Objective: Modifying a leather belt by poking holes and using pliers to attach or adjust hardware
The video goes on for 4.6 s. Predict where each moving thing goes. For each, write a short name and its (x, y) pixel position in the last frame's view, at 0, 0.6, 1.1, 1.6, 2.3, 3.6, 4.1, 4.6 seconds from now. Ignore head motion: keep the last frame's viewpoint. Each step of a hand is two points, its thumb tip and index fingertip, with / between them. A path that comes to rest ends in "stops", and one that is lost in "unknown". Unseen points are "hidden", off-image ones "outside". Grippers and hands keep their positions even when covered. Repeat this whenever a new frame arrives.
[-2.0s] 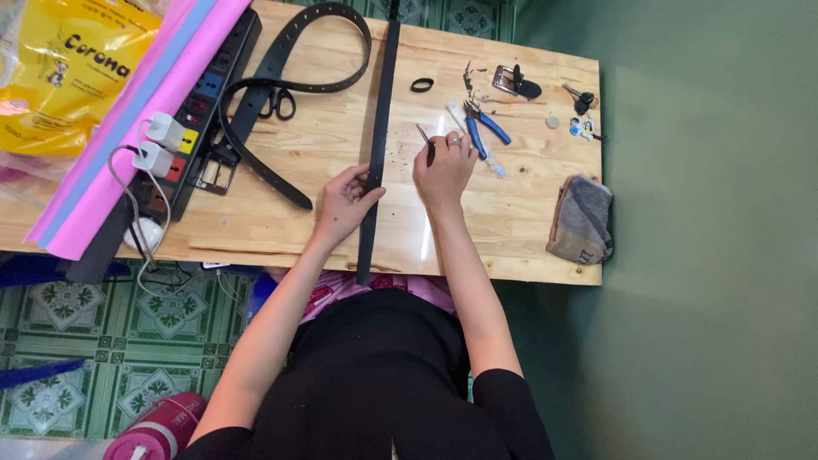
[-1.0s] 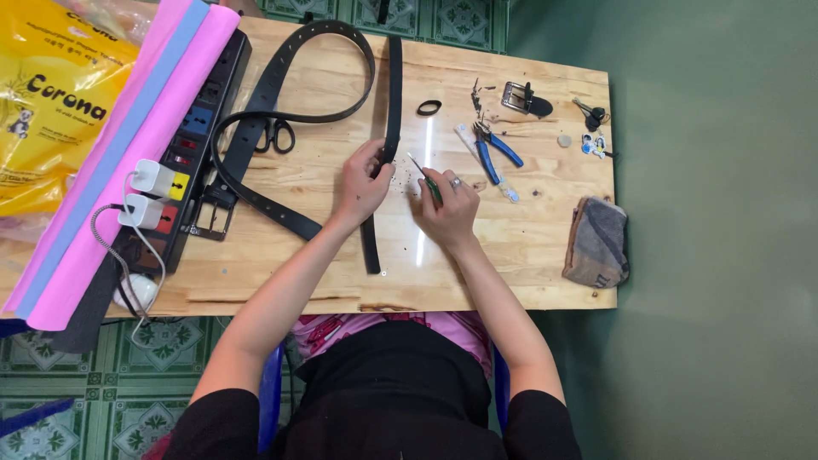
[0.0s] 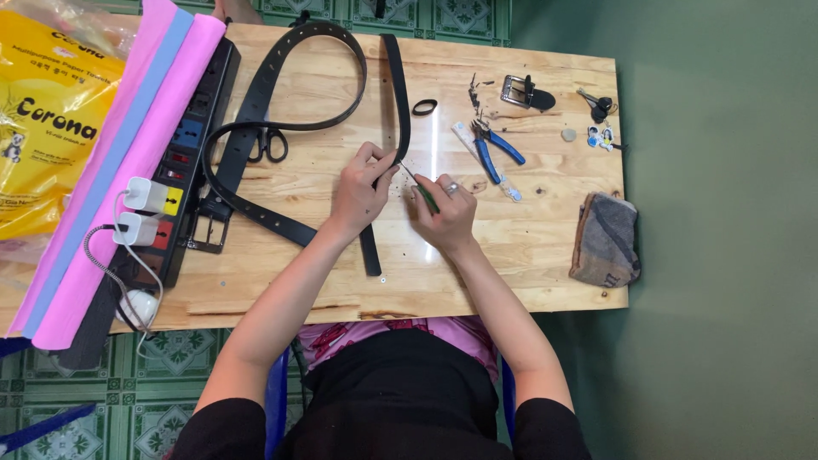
right hand: (409, 187)/(412, 179) (413, 187)/(417, 183) (408, 189)/(419, 183) (421, 187)/(422, 196) (412, 188)/(420, 187) (412, 190)/(423, 179) (415, 185)/(417, 189) (415, 185)/(419, 191)

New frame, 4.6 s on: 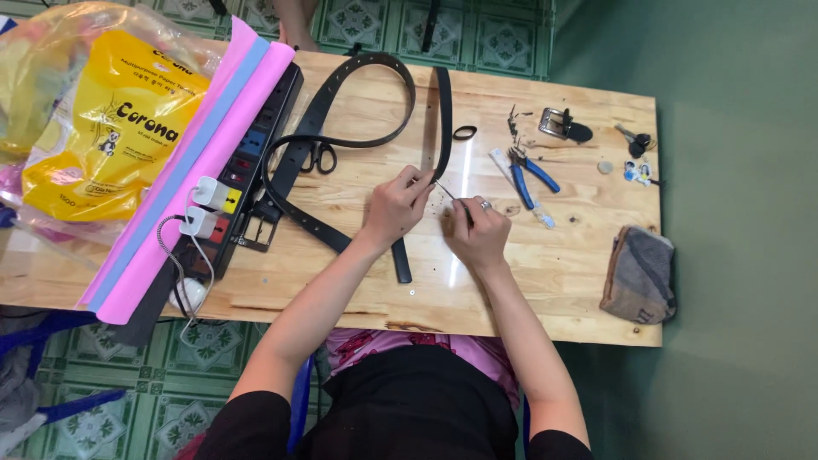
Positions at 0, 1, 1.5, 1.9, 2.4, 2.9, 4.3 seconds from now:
right hand: (452, 202)/(455, 207) (447, 208)/(451, 201) (449, 206)/(457, 196) (459, 202)/(461, 210) (465, 198)/(468, 197) (466, 196)/(460, 197) (460, 195)/(462, 188)

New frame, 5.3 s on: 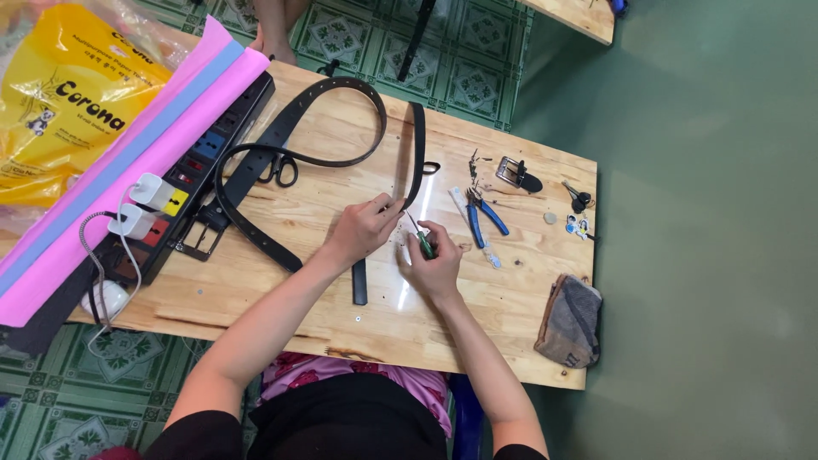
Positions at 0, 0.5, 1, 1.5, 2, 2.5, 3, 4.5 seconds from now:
right hand: (408, 235)/(414, 224) (420, 231)/(417, 227) (410, 233)/(418, 224) (417, 232)/(415, 228) (418, 231)/(418, 225) (417, 233)/(417, 226) (413, 233)/(419, 229) (425, 235)/(411, 234)

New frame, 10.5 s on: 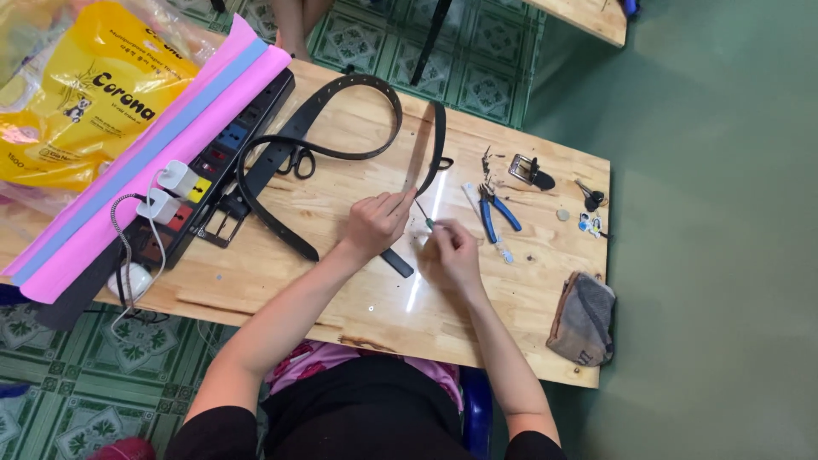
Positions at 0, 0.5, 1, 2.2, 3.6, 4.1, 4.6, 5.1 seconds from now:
narrow black leather strap without buckle: (422, 189) (421, 189) (419, 188) (373, 177) (405, 192) (414, 194) stops
left hand: (406, 202)/(414, 193) (404, 202)/(414, 192) (410, 197)/(414, 191) (381, 180)/(376, 175) (412, 201)/(412, 191) (413, 204)/(412, 199) (410, 201)/(414, 194) (406, 199)/(413, 190)
right hand: (434, 226)/(429, 226) (423, 232)/(431, 220) (435, 223)/(427, 246) (440, 224)/(448, 226) (444, 225)/(447, 215) (444, 226)/(445, 215) (439, 228)/(439, 223) (431, 229)/(434, 225)

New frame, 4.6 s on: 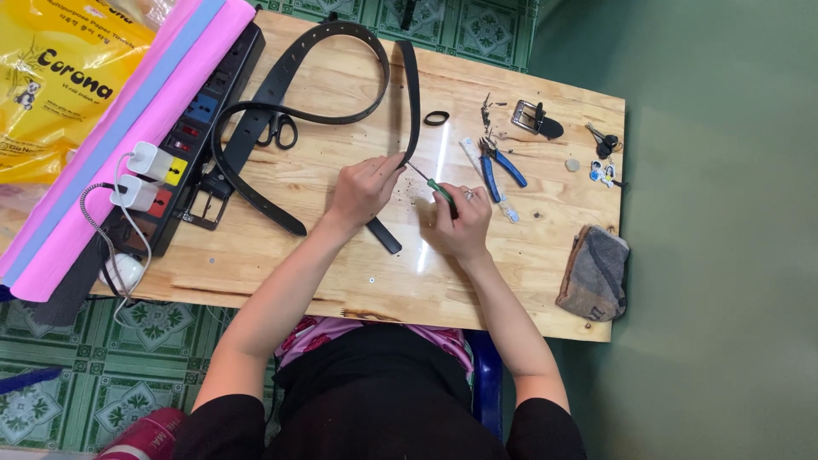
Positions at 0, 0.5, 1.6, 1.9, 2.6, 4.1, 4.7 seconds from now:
right hand: (434, 194)/(434, 187) (426, 195)/(429, 191) (434, 190)/(440, 188) (436, 186)/(433, 215) (435, 192)/(436, 191) (432, 192)/(435, 186) (437, 182)/(430, 211)

